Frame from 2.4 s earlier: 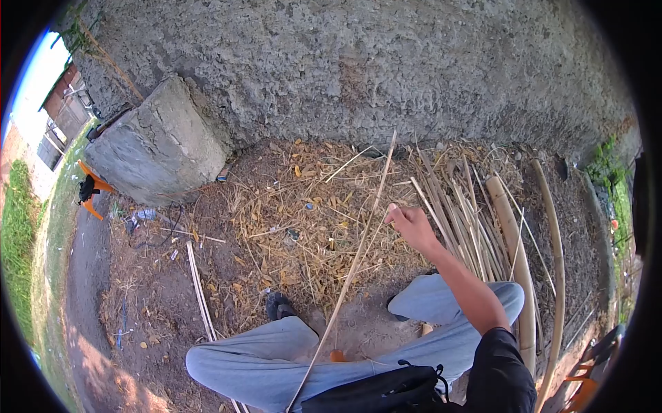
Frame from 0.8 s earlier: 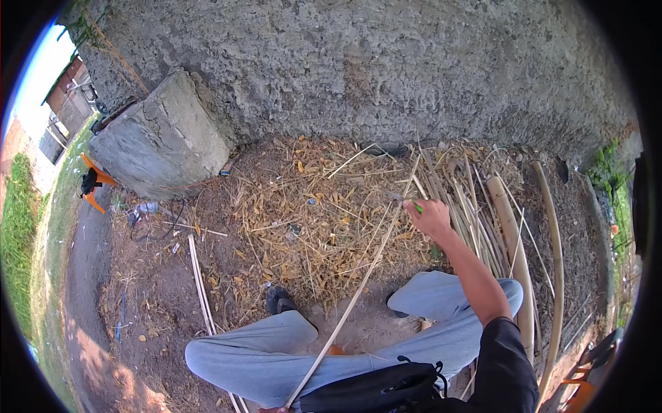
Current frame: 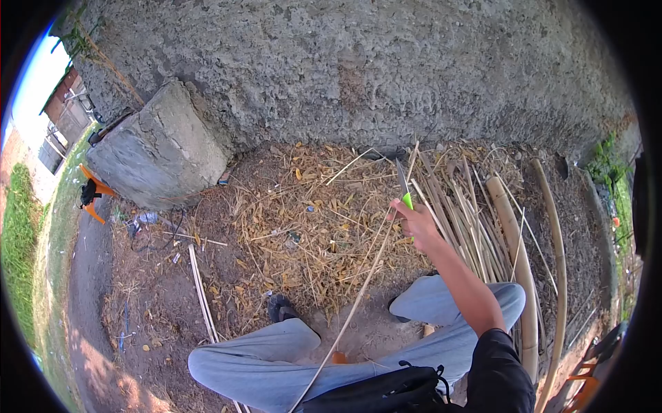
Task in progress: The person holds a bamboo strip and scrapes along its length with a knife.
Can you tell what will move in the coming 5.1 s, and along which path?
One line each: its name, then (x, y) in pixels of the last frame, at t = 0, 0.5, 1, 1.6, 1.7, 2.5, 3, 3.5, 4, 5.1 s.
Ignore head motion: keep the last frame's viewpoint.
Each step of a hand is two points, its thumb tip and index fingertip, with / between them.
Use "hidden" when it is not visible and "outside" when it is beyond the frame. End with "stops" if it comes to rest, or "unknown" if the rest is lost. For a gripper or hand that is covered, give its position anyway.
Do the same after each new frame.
long flat bamboo strip: (366, 287) (369, 282) (365, 262) (337, 261) (340, 262) (342, 288) (339, 299) (340, 309) (340, 312) (348, 312)
green-handled knife: (412, 201) (413, 194) (397, 214) (339, 318) (340, 315) (371, 270) (371, 266) (376, 259) (378, 258) (369, 276)

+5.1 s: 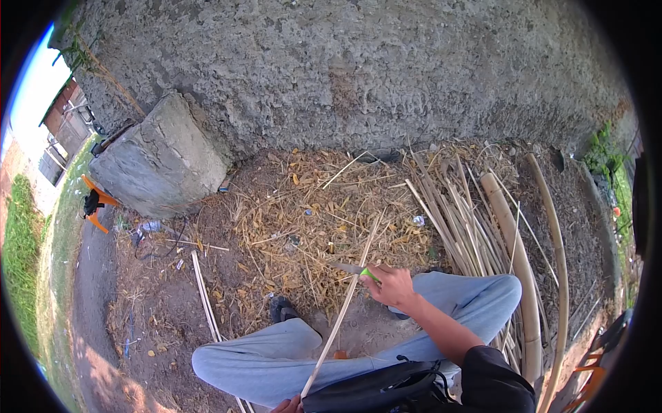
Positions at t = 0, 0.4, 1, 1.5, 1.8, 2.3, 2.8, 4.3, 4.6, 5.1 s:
long flat bamboo strip: (344, 307) (347, 314) (329, 296) (333, 296) (337, 296) (341, 297) (348, 298) (342, 300) (347, 301) (325, 280)
green-handled knife: (362, 271) (393, 237) (397, 224) (386, 216) (381, 216) (384, 213) (395, 212) (393, 224) (380, 237) (343, 310)
left hand: (300, 406)/(300, 398) outside/(298, 405) (288, 408)/(285, 401) (291, 409)/(286, 402) (290, 408)/(285, 400) (291, 409)/(287, 400) (293, 410)/outside (298, 407)/(303, 408) (302, 408)/(297, 397) (302, 388)/(298, 380)
right hand: (366, 275)/(371, 267) (391, 246)/(397, 244) (379, 234)/(379, 233) (362, 227)/(365, 221) (367, 225)/(367, 227) (375, 220)/(374, 228) (384, 216)/(382, 224) (395, 230)/(396, 231) (383, 245)/(385, 238) (347, 317)/(344, 302)

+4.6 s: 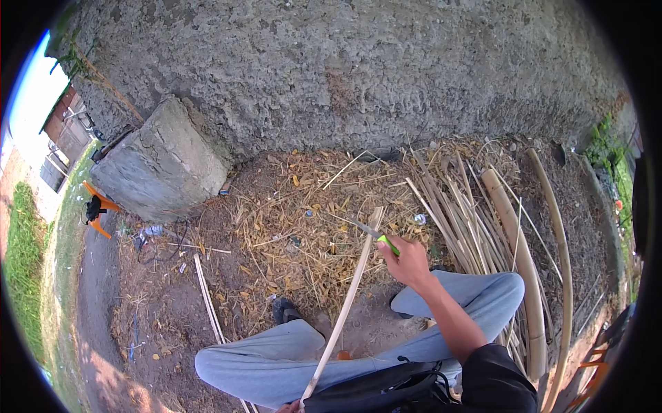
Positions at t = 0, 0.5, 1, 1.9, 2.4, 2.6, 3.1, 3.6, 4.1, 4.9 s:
long flat bamboo strip: (349, 301) (325, 281) (328, 279) (345, 287) (349, 297) (346, 299) (333, 308) (328, 311) (331, 311) (343, 310)
green-handled knife: (380, 237) (343, 312) (335, 327) (365, 284) (376, 273) (375, 272) (358, 280) (349, 282) (355, 280) (372, 256)
left hand: (304, 410)/(300, 398) (304, 389)/(300, 381) (311, 379)/(306, 371) (310, 386)/(309, 377) (308, 397)/(308, 384) (306, 398)/(306, 387) (302, 408)/(298, 399) (307, 408)/(305, 399) (310, 411)/(308, 402) outside
right hand: (382, 245)/(385, 238) (347, 318)/(344, 303) (338, 335)/(338, 320) (363, 290)/(368, 281) (375, 278)/(380, 269) (374, 276)/(380, 269) (359, 285)/(363, 277) (349, 290)/(350, 279) (356, 285)/(359, 277) (374, 258)/(378, 252)

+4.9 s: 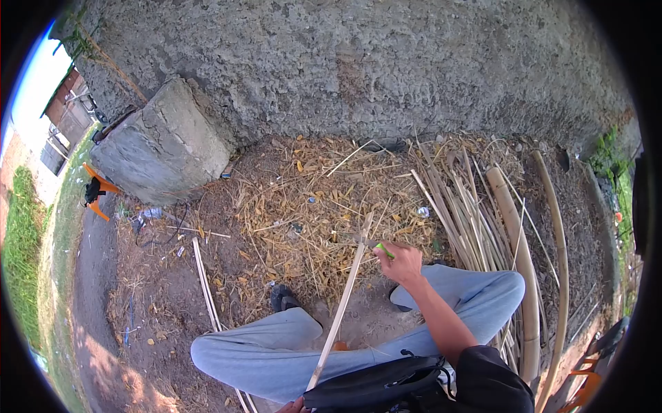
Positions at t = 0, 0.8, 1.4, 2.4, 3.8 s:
long flat bamboo strip: (344, 300) (347, 292) (343, 291) (338, 290) (318, 274)
green-handled knife: (378, 246) (389, 224) (387, 226) (391, 232) (409, 230)
left hand: (305, 406)/(305, 407) (298, 401)/(295, 393) (291, 394)/(289, 387) (275, 393)/(271, 386) (270, 392)/(266, 392)
right hand: (379, 248)/(383, 243) (387, 229)/(394, 223) (386, 231)/(387, 235) (387, 235)/(385, 241) (387, 246)/(386, 243)

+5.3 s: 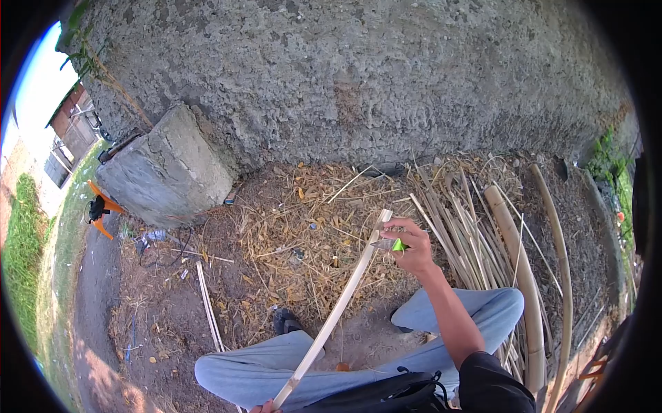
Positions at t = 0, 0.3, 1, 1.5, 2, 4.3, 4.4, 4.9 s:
long flat bamboo strip: (340, 308) (345, 308) (359, 306) (356, 311) (354, 310) (340, 310) stops
green-handled knife: (393, 245) (401, 242) (423, 222) (423, 223) (426, 236) hidden hidden (403, 240)
left hand: (277, 409)/(274, 406) (281, 409)/(278, 405) (288, 407)/(285, 404) (286, 409)/(281, 405) (280, 408)/(276, 405) (292, 404)/(293, 398) stops
right hand: (393, 244)/(384, 233) (397, 241)/(392, 231) (407, 230)/(408, 231) (405, 234)/(406, 230) (409, 232)/(412, 229) (410, 280)/(417, 270) (410, 295)/(410, 288) (401, 242)/(400, 228)

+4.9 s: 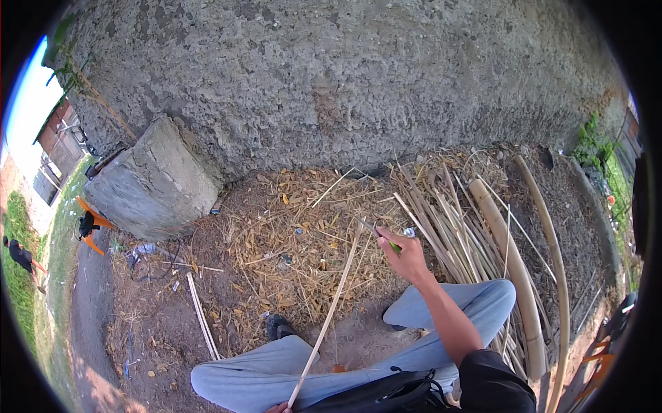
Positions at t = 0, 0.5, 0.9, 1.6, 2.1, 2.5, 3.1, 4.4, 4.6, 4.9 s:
long flat bamboo strip: (331, 312) (335, 311) (336, 313) (339, 315) (340, 314) (363, 320) (317, 301) (341, 297) (333, 288) (335, 292)
green-handled knife: (386, 239) (380, 236) (380, 236) (389, 242) (389, 242) (386, 249) (382, 260) (330, 344) stops
left hand: (288, 408)/(288, 402) (288, 410)/(288, 402) (289, 411)/(289, 403) (287, 411)/(288, 406) (287, 411)/(289, 406) outside/(282, 410) (291, 405)/(288, 403) (299, 389)/(306, 400) (296, 384)/(304, 398) (298, 383)/(306, 398)
right hand: (383, 240)/(382, 227) (377, 241)/(379, 233) (378, 239)/(380, 231) (390, 245)/(391, 237) (388, 246)/(391, 238) (424, 212)/(428, 224) (383, 264)/(382, 256) (332, 353)/(331, 337) (331, 359)/(328, 342) (332, 352)/(332, 337)

